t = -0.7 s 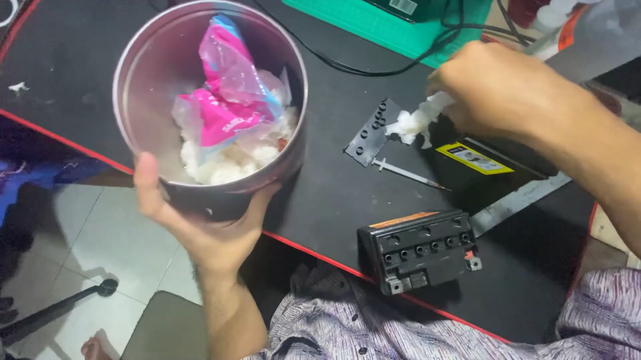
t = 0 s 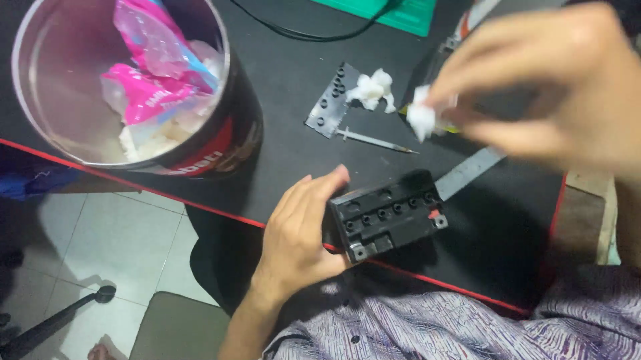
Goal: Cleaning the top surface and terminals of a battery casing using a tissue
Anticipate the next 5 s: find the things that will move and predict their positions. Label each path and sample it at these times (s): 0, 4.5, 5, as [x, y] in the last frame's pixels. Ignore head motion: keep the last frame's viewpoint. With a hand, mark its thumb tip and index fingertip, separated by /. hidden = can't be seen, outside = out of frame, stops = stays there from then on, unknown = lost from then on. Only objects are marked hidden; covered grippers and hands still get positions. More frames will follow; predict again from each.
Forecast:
black battery with open cell ports: [387, 218] [426, 216] [427, 216]
small used tissue wad: [423, 114] [472, 166] [472, 166]
left hand: [376, 242]/[343, 176] [401, 261]/[394, 196] [403, 261]/[394, 195]

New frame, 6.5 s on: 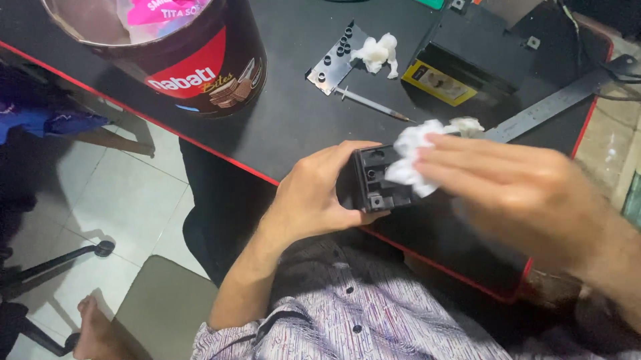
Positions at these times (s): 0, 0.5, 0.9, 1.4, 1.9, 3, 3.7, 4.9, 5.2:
large white tissue: [419, 157] [441, 146] [402, 152] [562, 125] [463, 139] [451, 169] [474, 144] [466, 149] [449, 134]
left hand: [381, 212]/[377, 150] [381, 206]/[380, 146] [382, 207]/[376, 146] [379, 202]/[376, 146] [382, 202]/[374, 148] [383, 198]/[374, 147] [384, 201]/[374, 148] [384, 204]/[374, 149] [384, 207]/[374, 150]
right hand: [458, 189]/[419, 173] [485, 175]/[437, 163] [430, 177]/[390, 163] [606, 133]/[608, 122] [475, 187]/[473, 169] [490, 169]/[455, 165] [473, 169]/[468, 163] [483, 165]/[462, 161] [485, 144]/[453, 141]

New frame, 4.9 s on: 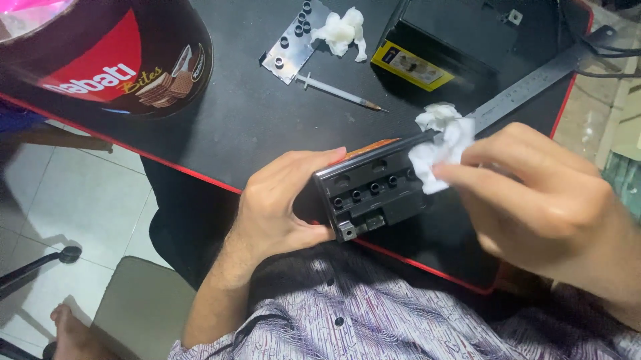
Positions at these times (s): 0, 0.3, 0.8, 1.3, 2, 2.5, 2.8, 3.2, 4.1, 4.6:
large white tissue: [443, 154] [423, 138] [338, 176] [400, 146] [386, 155] [442, 142] [439, 148] [432, 159] [361, 177] [366, 183]
left hand: [356, 215]/[341, 155] [357, 218]/[341, 156] [351, 227]/[331, 167] [353, 216]/[332, 154] [354, 215]/[332, 153] [356, 213]/[336, 152] [356, 211]/[336, 150] [358, 209]/[338, 149] [343, 206]/[331, 153] [357, 222]/[332, 154]
right hand: [461, 172]/[438, 169] [463, 148]/[428, 147] [352, 233]/[321, 211] [408, 194]/[379, 178] [409, 200]/[372, 187] [482, 162]/[437, 156] [493, 152]/[443, 154] [457, 188]/[451, 175] [385, 218]/[358, 200] [407, 239]/[374, 217]

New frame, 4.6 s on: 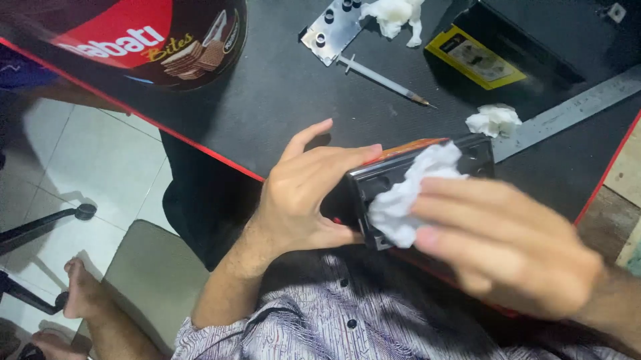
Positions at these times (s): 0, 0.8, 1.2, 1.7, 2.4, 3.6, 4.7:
large white tissue: [413, 194] [392, 202] [412, 191] [399, 194] [396, 197] [420, 173] [434, 169]
left hand: [391, 232]/[373, 154] [370, 217]/[372, 155] [385, 238]/[372, 155] [386, 224]/[373, 154] [386, 226]/[370, 153] [387, 229]/[368, 150] [384, 222]/[367, 152]
right hand: [455, 265]/[417, 234] [414, 230]/[421, 223] [413, 213]/[431, 210] [402, 218]/[400, 207] [410, 216]/[377, 208] [394, 206]/[423, 212] [434, 190]/[419, 191]

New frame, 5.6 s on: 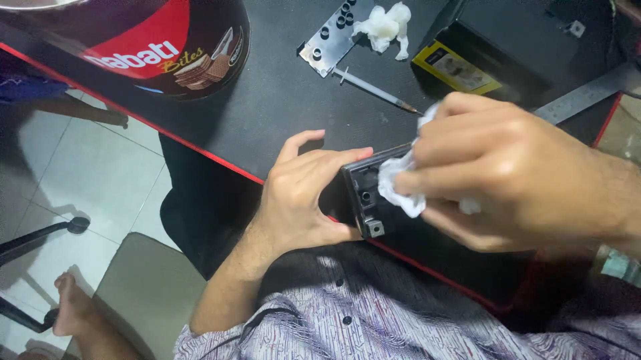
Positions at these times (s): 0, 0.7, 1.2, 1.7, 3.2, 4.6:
large white tissue: [407, 174] [424, 186] [420, 164] [428, 155] [379, 167] [396, 165]
left hand: [383, 218]/[366, 153] [383, 219]/[364, 152] [384, 219]/[365, 151] [383, 222]/[363, 150] [385, 227]/[356, 159] [383, 231]/[362, 154]
right hand: [402, 203]/[397, 194] [425, 191]/[425, 195] [419, 186]/[402, 184] [417, 185]/[415, 178] [396, 174]/[408, 147] [396, 194]/[432, 171]

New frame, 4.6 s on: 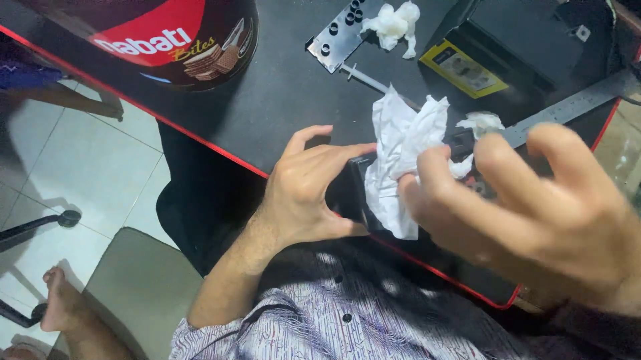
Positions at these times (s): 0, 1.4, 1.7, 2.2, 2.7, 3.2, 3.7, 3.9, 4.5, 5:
black battery with open cell ports: [417, 186] [415, 187] [416, 187] [411, 180] [414, 191] [410, 190] [407, 197] stops
large white tissue: [405, 160] [464, 124] [454, 123] [464, 117] [418, 146] [392, 152] [383, 161] [378, 151] [374, 161] [371, 162]
left hand: [388, 226]/[368, 149] [389, 215]/[374, 149] [387, 214]/[374, 149] [379, 208]/[377, 143] [368, 217]/[374, 154] [354, 217]/[357, 156] [368, 226]/[361, 155] [370, 224]/[359, 169] [363, 221]/[358, 171] [366, 223]/[360, 163]
right hand: [404, 189]/[440, 167] [449, 179]/[447, 165] [429, 177]/[440, 166] [475, 138]/[473, 139] [415, 188]/[402, 178] [390, 200]/[386, 190] [418, 164]/[399, 180] [391, 194]/[383, 188] [405, 166]/[360, 152] [375, 191]/[375, 163]

